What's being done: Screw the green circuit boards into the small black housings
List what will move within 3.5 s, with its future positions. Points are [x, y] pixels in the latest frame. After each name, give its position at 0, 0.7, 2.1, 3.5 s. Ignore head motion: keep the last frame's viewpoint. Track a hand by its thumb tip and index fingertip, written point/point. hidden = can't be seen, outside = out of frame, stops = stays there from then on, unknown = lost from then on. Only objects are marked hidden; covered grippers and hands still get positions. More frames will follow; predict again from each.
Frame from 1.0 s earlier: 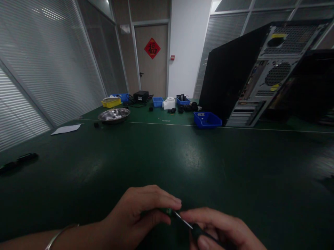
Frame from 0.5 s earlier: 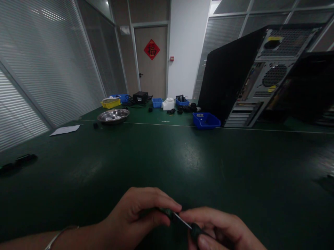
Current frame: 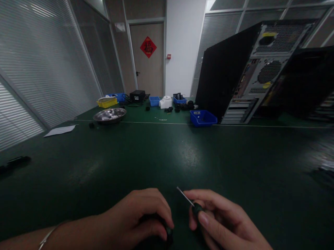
green-handled screwdriver: hidden [202, 218] [207, 244] [213, 226]
small black housing with green circuit board: [168, 234] [177, 241] [182, 243] [143, 153]
left hand: [169, 235]/[176, 234] outside/[180, 230] outside/[180, 243] [147, 153]/[149, 149]

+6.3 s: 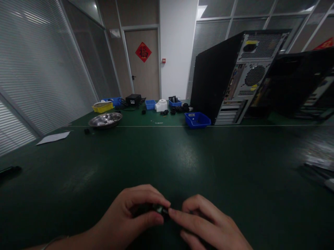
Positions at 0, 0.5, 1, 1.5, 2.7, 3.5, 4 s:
green-handled screwdriver: hidden hidden hidden hidden [198, 217] [192, 220] [190, 238]
small black housing with green circuit board: [161, 210] [163, 207] [162, 209] [161, 212] [163, 229] [173, 239] [172, 244]
left hand: [165, 219]/[173, 207] [165, 221]/[172, 194] [163, 216]/[175, 205] [163, 218]/[176, 205] [166, 224]/[172, 236] outside/[170, 237] outside/[175, 232]

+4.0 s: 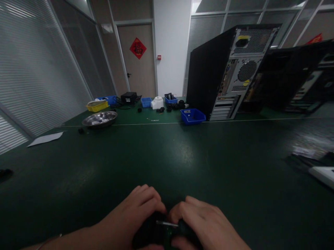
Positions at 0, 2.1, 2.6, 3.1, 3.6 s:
green-handled screwdriver: [184, 228] [183, 224] [184, 226] [182, 222] [183, 218]
small black housing with green circuit board: [166, 235] [161, 226] [161, 224] [161, 225] [162, 216]
left hand: outside/[169, 223] [162, 226]/[166, 211] [163, 216]/[169, 209] [164, 222]/[171, 213] [166, 236]/[176, 209]
right hand: [182, 241]/[174, 229] [170, 235]/[168, 229] [172, 232]/[171, 237] [171, 230]/[169, 232] [174, 224]/[169, 224]

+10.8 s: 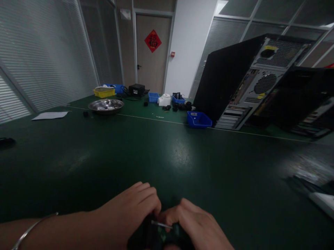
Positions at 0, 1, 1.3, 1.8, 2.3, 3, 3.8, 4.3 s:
green-handled screwdriver: [178, 230] [185, 226] [181, 227] [174, 241] [193, 222] [193, 213] [177, 215] [177, 219]
small black housing with green circuit board: [160, 235] [163, 217] [161, 215] [161, 213] [122, 133] [130, 145] [153, 193] [151, 198]
left hand: outside/[159, 230] outside/[169, 206] outside/[166, 200] [170, 229]/[167, 204] [125, 134]/[125, 127] [132, 144]/[133, 138] [157, 204]/[168, 192] [156, 208]/[165, 197]
right hand: [167, 248]/[168, 235] [167, 232]/[169, 226] [166, 229]/[165, 225] [163, 237]/[160, 222] [181, 221]/[180, 193] [181, 216]/[178, 195] [178, 221]/[163, 207] [177, 224]/[162, 210]

